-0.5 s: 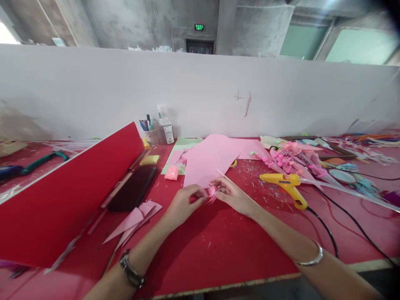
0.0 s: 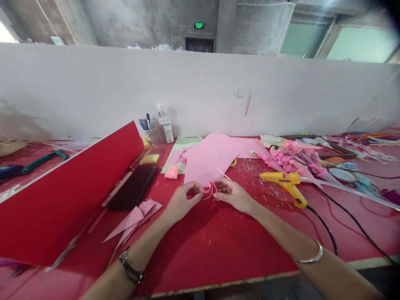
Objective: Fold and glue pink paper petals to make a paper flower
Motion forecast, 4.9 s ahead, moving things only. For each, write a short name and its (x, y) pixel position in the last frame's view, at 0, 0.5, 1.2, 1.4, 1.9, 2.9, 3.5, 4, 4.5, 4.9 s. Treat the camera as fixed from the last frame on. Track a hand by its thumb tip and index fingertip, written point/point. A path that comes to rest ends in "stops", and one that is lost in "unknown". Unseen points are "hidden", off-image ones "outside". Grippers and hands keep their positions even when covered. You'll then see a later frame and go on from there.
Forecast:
folded pink paper flower: (209, 190) (209, 191) (204, 187) (201, 182) (203, 189) (208, 192) (208, 191) (208, 190) (210, 191) (210, 193)
left hand: (203, 194)/(204, 194) (204, 194)/(205, 194) (194, 189)/(195, 189) (192, 189)/(192, 190) (189, 191)/(194, 184) (207, 189)/(210, 201) (210, 195)/(208, 202) (209, 198)/(209, 199) (213, 199)/(211, 198) (209, 196)/(209, 199)
right hand: (214, 197)/(210, 186) (214, 197)/(210, 186) (221, 187)/(220, 188) (223, 183)/(223, 184) (223, 182)/(221, 180) (216, 205)/(211, 205) (211, 208)/(213, 198) (215, 192)/(212, 182) (215, 197)/(215, 187) (215, 196)/(215, 191)

